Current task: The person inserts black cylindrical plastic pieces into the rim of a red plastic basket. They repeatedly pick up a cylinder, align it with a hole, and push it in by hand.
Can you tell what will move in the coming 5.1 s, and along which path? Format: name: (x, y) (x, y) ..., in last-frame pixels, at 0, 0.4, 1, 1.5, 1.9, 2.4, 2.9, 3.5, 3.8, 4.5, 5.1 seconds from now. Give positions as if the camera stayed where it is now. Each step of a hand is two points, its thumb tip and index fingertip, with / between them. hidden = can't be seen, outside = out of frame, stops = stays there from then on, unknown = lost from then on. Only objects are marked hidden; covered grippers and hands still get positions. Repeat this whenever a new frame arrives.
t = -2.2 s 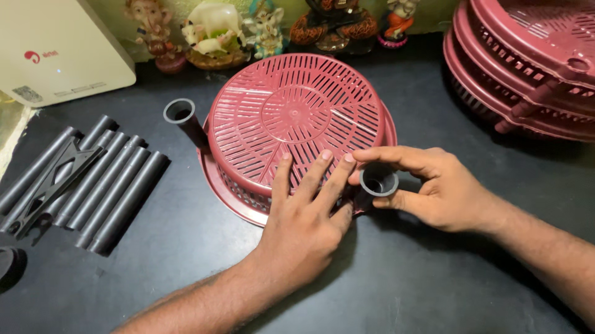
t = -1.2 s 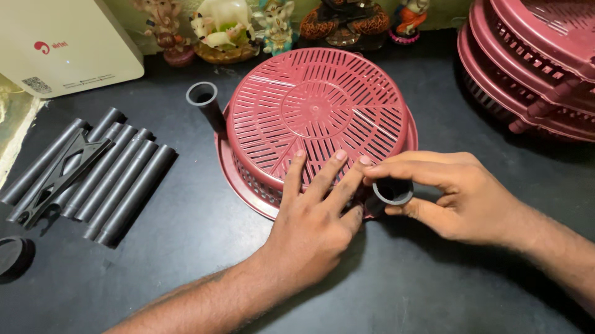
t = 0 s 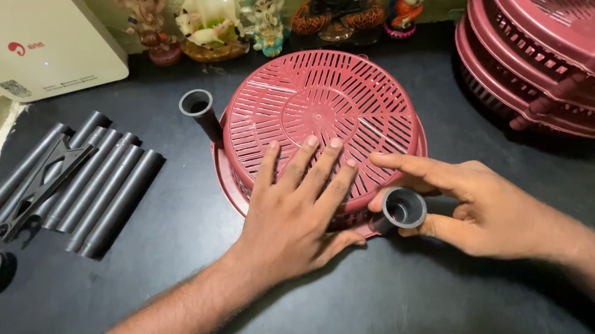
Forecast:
red plastic basket: (319, 130) (320, 127) (318, 128) (316, 129) (315, 133) (314, 130) (309, 135) (311, 140) (311, 136) (315, 137) (335, 178)
black flared plastic leg: (400, 210) (396, 207) (398, 219) (393, 216) (388, 223) hidden hidden (403, 210) (403, 210) (388, 250) (372, 295)
left hand: (363, 238)/(352, 161) (355, 228)/(351, 158) (356, 227)/(348, 158) (354, 228)/(347, 159) (355, 229)/(347, 161) (358, 227)/(343, 157) (354, 230)/(342, 160) (359, 239)/(346, 164) (413, 263)/(381, 187) (424, 224)/(402, 210) (358, 309)/(350, 232)
right hand: (416, 224)/(375, 153) (402, 220)/(384, 173) (429, 232)/(378, 206) (399, 234)/(381, 196) (385, 248)/(379, 198) (372, 198)/(410, 194) (368, 235)/(385, 203) (397, 149)/(392, 145) (415, 207)/(385, 143) (405, 212)/(385, 149) (452, 252)/(411, 173)

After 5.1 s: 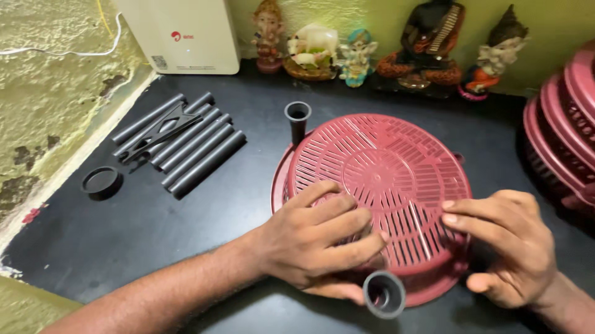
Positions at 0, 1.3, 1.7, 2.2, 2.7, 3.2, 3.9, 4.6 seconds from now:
red plastic basket: (377, 195) (376, 181) (378, 171) (381, 169) (356, 167) (363, 163) stops
black flared plastic leg: (382, 292) (289, 173) (293, 164) (298, 162) (269, 150) stops
black flared plastic leg: outside outside outside outside (469, 213) (452, 253) (450, 249) (458, 249)
left hand: (367, 301)/(378, 237) (363, 239)/(372, 229) (417, 225)/(415, 183) (432, 262)/(468, 188) (400, 258)/(416, 230) (404, 271)/(405, 244) (403, 247)/(410, 242) (398, 239)/(410, 233)
right hand: (462, 286)/(444, 211) (440, 261)/(441, 232) outside outside (487, 236)/(481, 196) (474, 256)/(462, 215) (462, 262)/(461, 227) (472, 255)/(462, 223)

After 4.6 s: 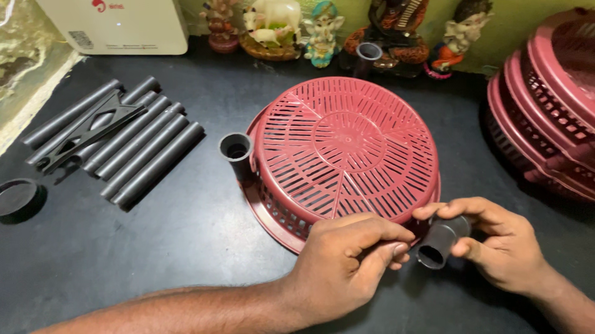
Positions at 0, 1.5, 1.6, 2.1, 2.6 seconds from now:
black flared plastic leg: (442, 241) (433, 266) (434, 268) (443, 279) (455, 231)
left hand: (394, 246)/(407, 240) (385, 267)/(379, 267) (382, 268)/(380, 269) (389, 277)/(390, 277) (388, 270)/(386, 274)
right hand: (456, 247)/(443, 215) (442, 283)/(460, 248) (441, 285)/(462, 254) (463, 279)/(478, 275) (458, 235)/(460, 206)

